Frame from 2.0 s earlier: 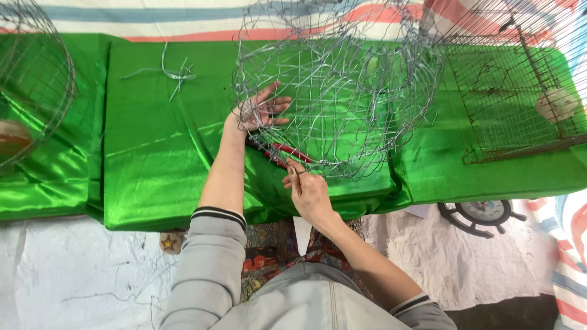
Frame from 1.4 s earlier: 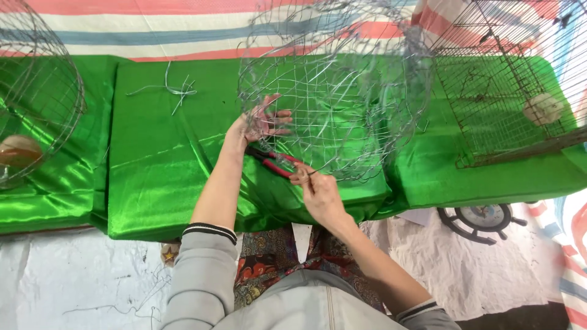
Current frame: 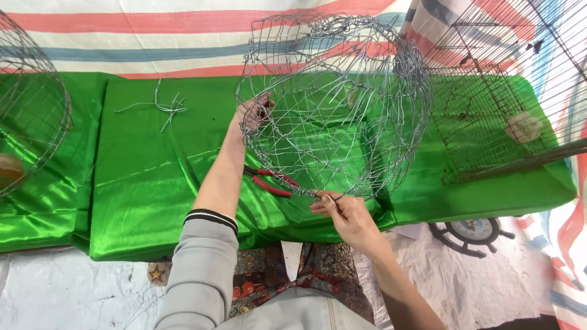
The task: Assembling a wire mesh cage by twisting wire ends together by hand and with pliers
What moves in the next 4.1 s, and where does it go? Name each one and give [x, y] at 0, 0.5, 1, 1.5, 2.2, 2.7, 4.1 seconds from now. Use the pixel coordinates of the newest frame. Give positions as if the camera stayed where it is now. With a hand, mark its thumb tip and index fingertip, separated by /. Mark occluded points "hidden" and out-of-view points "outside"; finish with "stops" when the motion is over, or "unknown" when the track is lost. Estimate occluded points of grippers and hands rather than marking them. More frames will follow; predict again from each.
round silver wire mesh cage: [334, 106] [332, 116] [334, 117] [308, 112] [265, 101] [260, 99] [266, 100]
left hand: [267, 97]/[270, 96] [243, 88]/[273, 95] [257, 93]/[274, 95] [209, 72]/[234, 77] [199, 134]/[204, 124] [198, 138]/[201, 127] [216, 156]/[212, 145]
right hand: [325, 197]/[314, 196] [315, 213]/[307, 207] [317, 218]/[308, 208] [332, 205]/[316, 196] [333, 156]/[326, 158] [329, 144]/[342, 140] [370, 110]/[374, 91]

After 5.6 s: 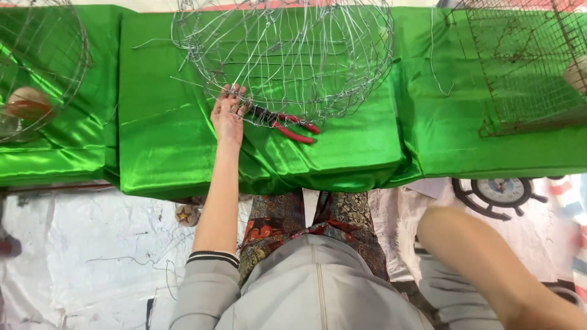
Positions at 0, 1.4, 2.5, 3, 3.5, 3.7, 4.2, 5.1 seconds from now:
round silver wire mesh cage: [286, 44] [289, 44] [299, 56] [284, 53] [285, 56] stops
left hand: [235, 100]/[229, 87] [230, 101]/[228, 89] [240, 107]/[231, 100] [239, 115]/[232, 110] [241, 118]/[230, 112] [242, 119]/[231, 114] stops
right hand: [356, 151]/[330, 144] [333, 107]/[335, 107] [332, 118]/[332, 107] [332, 111]/[337, 105] [332, 110]/[335, 101] [333, 110]/[336, 100] [332, 110]/[333, 101] [333, 116]/[338, 97]

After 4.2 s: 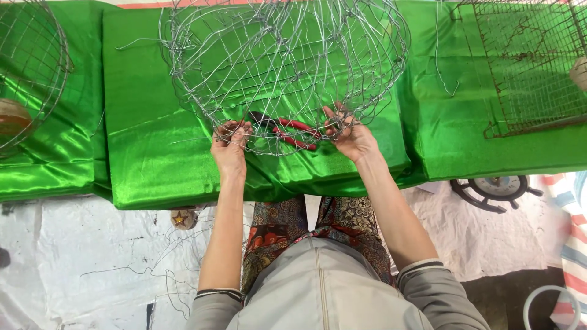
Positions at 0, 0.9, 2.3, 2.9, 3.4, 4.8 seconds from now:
round silver wire mesh cage: [287, 60] [285, 61] [285, 62] [286, 60] [287, 59] [300, 43]
left hand: [242, 126]/[232, 123] [242, 129]/[231, 124] [241, 131]/[231, 127] [242, 126]/[232, 123] [236, 132]/[228, 126] [249, 118]/[242, 114]
right hand: [337, 115]/[337, 103] [337, 121]/[342, 100] [340, 115]/[342, 97] [335, 118]/[343, 108] [336, 118]/[343, 108] [300, 159]/[300, 151]

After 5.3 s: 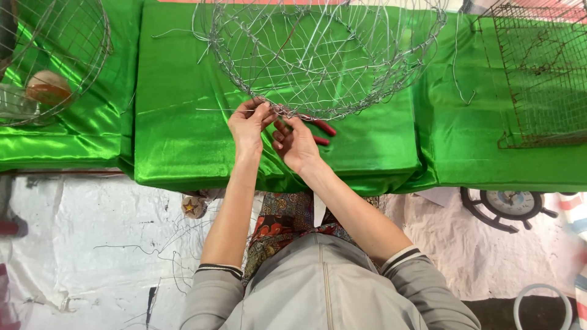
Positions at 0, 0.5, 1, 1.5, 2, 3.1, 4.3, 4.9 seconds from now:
round silver wire mesh cage: [325, 35] [328, 30] [328, 27] [327, 34] [331, 49] [331, 52] [333, 43] [330, 46]
left hand: [269, 103]/[262, 101] [275, 100]/[267, 95] [274, 98]/[267, 92] [260, 109]/[255, 102] [278, 135]/[274, 125] [249, 134]/[258, 128] [240, 118]/[246, 112] [244, 120]/[250, 115]
right hand: [283, 117]/[287, 119] [281, 106]/[277, 111] [277, 94]/[276, 103] [282, 107]/[282, 107] [295, 122]/[296, 117] stops

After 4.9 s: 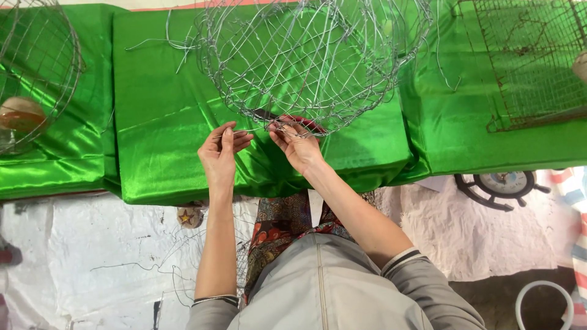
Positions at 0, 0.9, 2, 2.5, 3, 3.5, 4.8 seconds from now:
round silver wire mesh cage: [310, 46] [314, 55] [332, 42] [325, 37] [321, 36] stops
left hand: [229, 130]/[235, 124] [239, 135]/[246, 128] [230, 119]/[246, 110] [240, 104]/[252, 114] [253, 107]/[250, 121] [258, 117]/[249, 130] [239, 119]/[258, 117]
right hand: [280, 126]/[282, 118] [281, 129]/[281, 121] [293, 119]/[298, 117] [290, 119]/[290, 112] [289, 118]/[286, 109] [286, 117]/[284, 109] [286, 114]/[285, 107]

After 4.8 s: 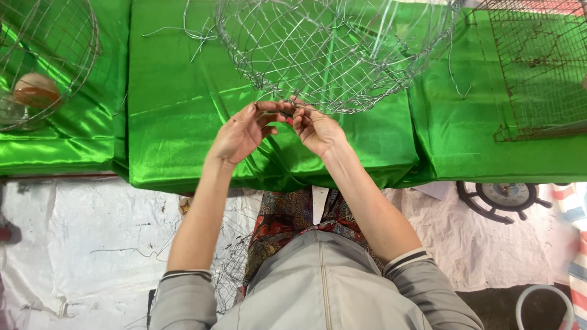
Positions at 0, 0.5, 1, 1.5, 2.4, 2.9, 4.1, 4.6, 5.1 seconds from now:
left hand: [254, 108]/[273, 107] [268, 98]/[274, 105] [264, 94]/[271, 96] [262, 92]/[276, 102] [265, 105]/[277, 109] [253, 100]/[274, 102] [256, 98]/[268, 105] [246, 91]/[264, 101] [251, 98]/[272, 96]

